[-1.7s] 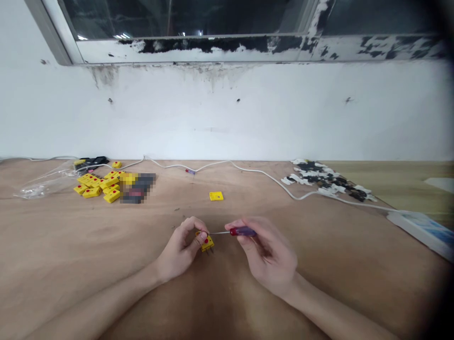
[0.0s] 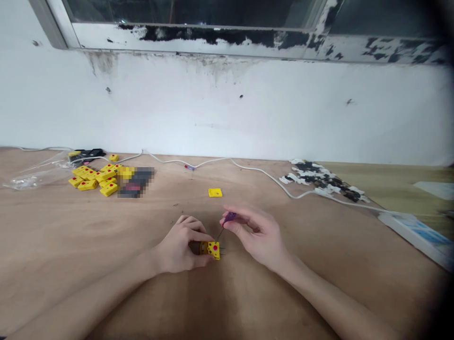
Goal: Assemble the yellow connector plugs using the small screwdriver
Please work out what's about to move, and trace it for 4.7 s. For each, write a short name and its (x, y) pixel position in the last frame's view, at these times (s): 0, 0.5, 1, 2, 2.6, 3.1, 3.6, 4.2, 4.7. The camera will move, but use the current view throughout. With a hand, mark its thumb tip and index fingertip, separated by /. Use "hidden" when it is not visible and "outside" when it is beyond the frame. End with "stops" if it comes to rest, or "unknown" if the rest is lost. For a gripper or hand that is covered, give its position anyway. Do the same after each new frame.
small screwdriver with purple and red handle: (225, 224) (223, 222) (220, 220) (240, 256) (259, 298) (259, 270) (226, 180) (205, 205) (207, 205)
left hand: (213, 261)/(218, 246) (213, 261)/(217, 246) (213, 261)/(217, 246) (215, 261)/(217, 244) (170, 226)/(173, 223) (175, 229)/(178, 228) (182, 213)/(178, 221) (189, 214)/(188, 223) (188, 214)/(186, 223)
right hand: (229, 224)/(223, 208) (220, 223)/(211, 213) (219, 220)/(204, 212) (225, 210)/(218, 214) (249, 271)/(231, 262) (265, 268)/(252, 277) (235, 177)/(239, 162) (210, 208)/(206, 193) (213, 208)/(212, 188)

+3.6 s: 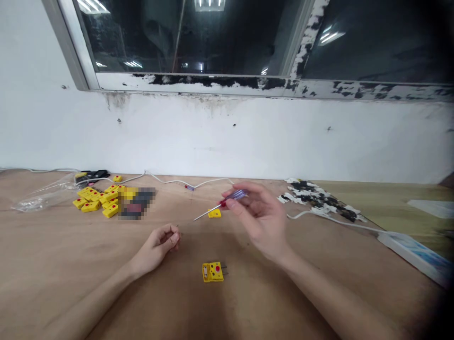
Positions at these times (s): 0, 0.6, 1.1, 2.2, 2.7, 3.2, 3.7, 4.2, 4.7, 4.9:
small screwdriver with purple and red handle: (223, 203) (205, 226) (207, 226) (230, 247) (228, 250) (228, 251) (229, 248) (228, 250) (226, 255) (226, 259)
left hand: (183, 234)/(179, 243) (189, 235)/(188, 245) (189, 236)/(186, 245) (214, 280)/(220, 273) stops
right hand: (230, 201)/(233, 188) (209, 230)/(205, 215) (212, 229)/(210, 211) (232, 249)/(226, 232) (230, 254)/(223, 235) (229, 254)/(224, 237) (228, 249)/(224, 233) (228, 253)/(224, 233) (231, 254)/(219, 238) (229, 258)/(220, 245)

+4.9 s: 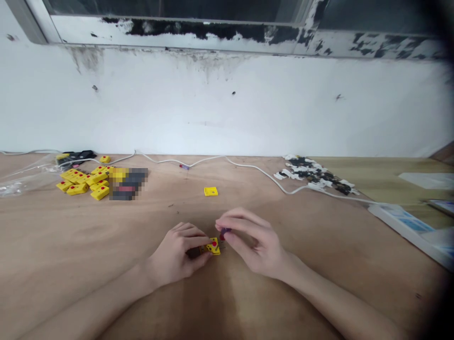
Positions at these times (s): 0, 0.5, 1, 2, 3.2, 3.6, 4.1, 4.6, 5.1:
small screwdriver with purple and red handle: (222, 236) (223, 237) (224, 235) (223, 235) (243, 201) (234, 200) (224, 198) (224, 198) (230, 197)
yellow two-pin connector plug body: (213, 246) (213, 247) (213, 246) (214, 247) (209, 237) (198, 224) stops
flat yellow connector cover: (211, 192) (211, 192) (211, 192) (211, 192) (211, 192) (208, 193) (211, 210) (193, 222) (196, 222)
left hand: (211, 254)/(217, 248) (210, 253)/(217, 247) (210, 253)/(218, 247) (213, 253)/(219, 248) (206, 244)/(207, 230) (194, 230)/(196, 221) (191, 236)/(190, 208) (167, 209)/(169, 203) (170, 205)/(172, 207)
right hand: (225, 236)/(216, 225) (228, 238)/(210, 226) (229, 233)/(210, 217) (226, 240)/(214, 223) (232, 202)/(229, 199) (211, 197)/(208, 190) (213, 203)/(210, 194) (200, 230)/(190, 219) (208, 208)/(203, 195)

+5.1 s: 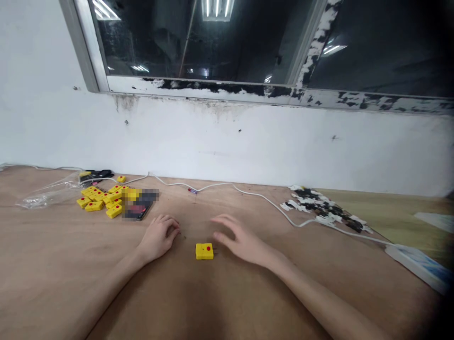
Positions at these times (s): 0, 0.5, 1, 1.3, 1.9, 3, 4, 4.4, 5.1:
small screwdriver with purple and red handle: (239, 224) (246, 223) (234, 240) (231, 243) (226, 238) (208, 227) (205, 232) (208, 230) (205, 238)
left hand: (179, 228)/(180, 230) (181, 230)/(178, 236) (204, 245)/(201, 259) (206, 247)/(201, 262) (203, 240)/(207, 251) (204, 259)/(205, 246) stops
right hand: (217, 234)/(212, 220) (242, 224)/(238, 213) (245, 241)/(246, 228) (242, 244)/(242, 232) (236, 237)/(233, 225) (210, 223)/(205, 214) (214, 227)/(204, 230) (220, 224)/(217, 226) (212, 236)/(218, 235)

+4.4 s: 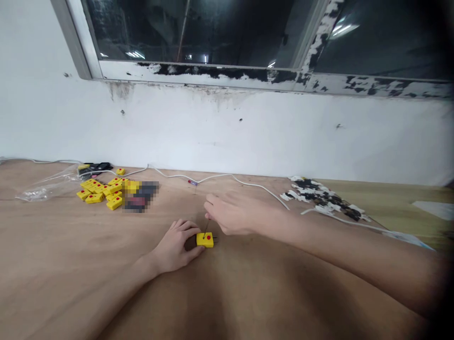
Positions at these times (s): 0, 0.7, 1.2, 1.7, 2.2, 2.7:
small screwdriver with purple and red handle: (208, 220) (205, 228) (204, 229) (205, 231) (253, 218) (257, 228)
left hand: (204, 248)/(205, 236) (203, 249)/(208, 234) (203, 248)/(207, 234) (203, 248)/(205, 236) (206, 252)/(214, 242) (205, 250)/(214, 242)
right hand: (219, 215)/(217, 216) (211, 227)/(218, 226) (210, 227)/(217, 230) (208, 228)/(213, 229) (247, 218)/(250, 225) (256, 229)/(254, 230)

